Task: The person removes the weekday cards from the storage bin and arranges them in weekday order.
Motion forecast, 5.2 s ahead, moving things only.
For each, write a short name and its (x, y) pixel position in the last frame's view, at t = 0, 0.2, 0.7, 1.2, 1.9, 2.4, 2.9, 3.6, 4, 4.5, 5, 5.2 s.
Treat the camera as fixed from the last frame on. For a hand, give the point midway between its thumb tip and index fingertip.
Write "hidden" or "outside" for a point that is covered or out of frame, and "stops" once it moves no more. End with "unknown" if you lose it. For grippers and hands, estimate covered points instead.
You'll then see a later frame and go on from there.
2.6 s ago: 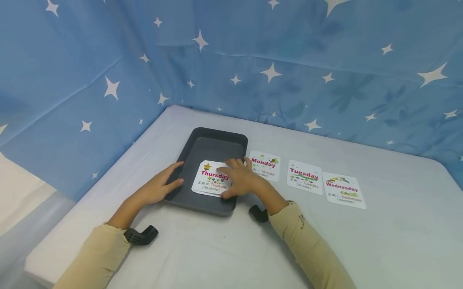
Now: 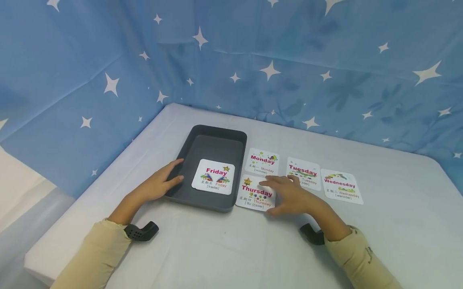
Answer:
right hand: (267, 199) (267, 200) (267, 202) (267, 203) (266, 202) (266, 203) (264, 199) (238, 163) (224, 179) (222, 180) stops

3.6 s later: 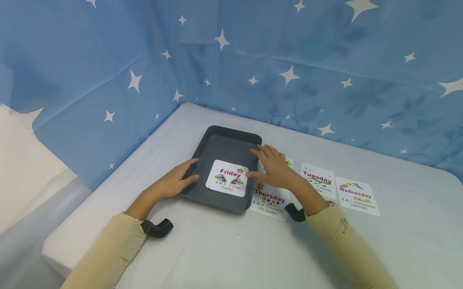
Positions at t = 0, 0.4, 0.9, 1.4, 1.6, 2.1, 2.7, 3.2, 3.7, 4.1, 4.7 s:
Friday card: (227, 178) (227, 178) (228, 178) (227, 180) (227, 179) (233, 168) (273, 178) (307, 200) (315, 209) (315, 212) (314, 213)
right hand: (253, 165) (238, 181) (236, 182) (235, 184) (235, 184) (245, 173) (286, 188) (323, 209) (327, 219) (325, 223) (325, 224)

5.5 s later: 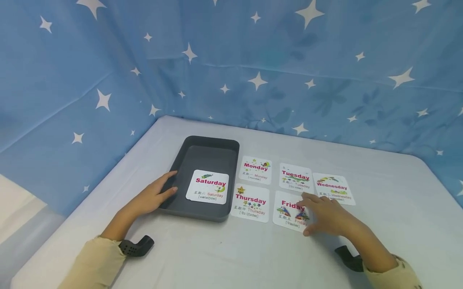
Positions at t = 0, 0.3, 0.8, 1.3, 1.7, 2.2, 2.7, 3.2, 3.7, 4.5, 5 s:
Saturday card: (208, 186) (208, 186) (208, 186) (208, 186) (208, 186) (206, 187) (207, 186) (208, 187) (208, 185) (215, 173) (251, 188)
right hand: (303, 221) (303, 221) (303, 221) (286, 195) (223, 184) (218, 188) (217, 189) (217, 191) (217, 190) (226, 183) (264, 198)

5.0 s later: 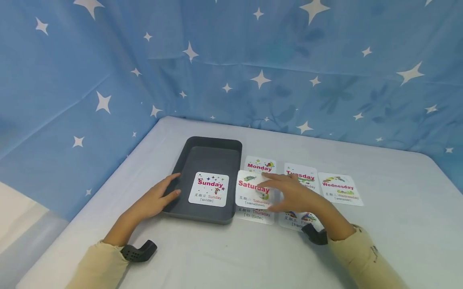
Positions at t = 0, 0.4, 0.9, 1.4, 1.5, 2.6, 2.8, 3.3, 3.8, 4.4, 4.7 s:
Saturday card: (255, 189) (310, 208) (338, 218) (342, 219) (342, 220) (348, 226) stops
Sunday card: (209, 189) (209, 189) (209, 189) (209, 189) (209, 189) (209, 189) (209, 189) (208, 189) (207, 194) (212, 185) (265, 192)
right hand: (268, 200) (324, 224) (352, 233) (356, 233) (354, 232) (330, 209) (286, 186) (215, 191) (211, 197) (220, 189) (273, 202)

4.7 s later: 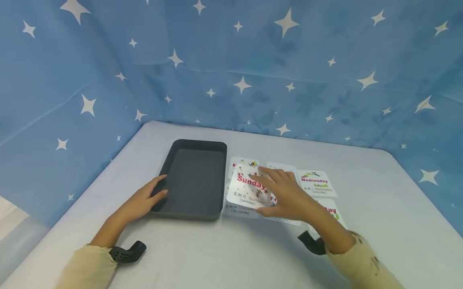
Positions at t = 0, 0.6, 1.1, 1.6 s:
Sunday card: (249, 186) (279, 249) stops
right hand: (257, 195) (285, 259) (286, 265) (287, 265)

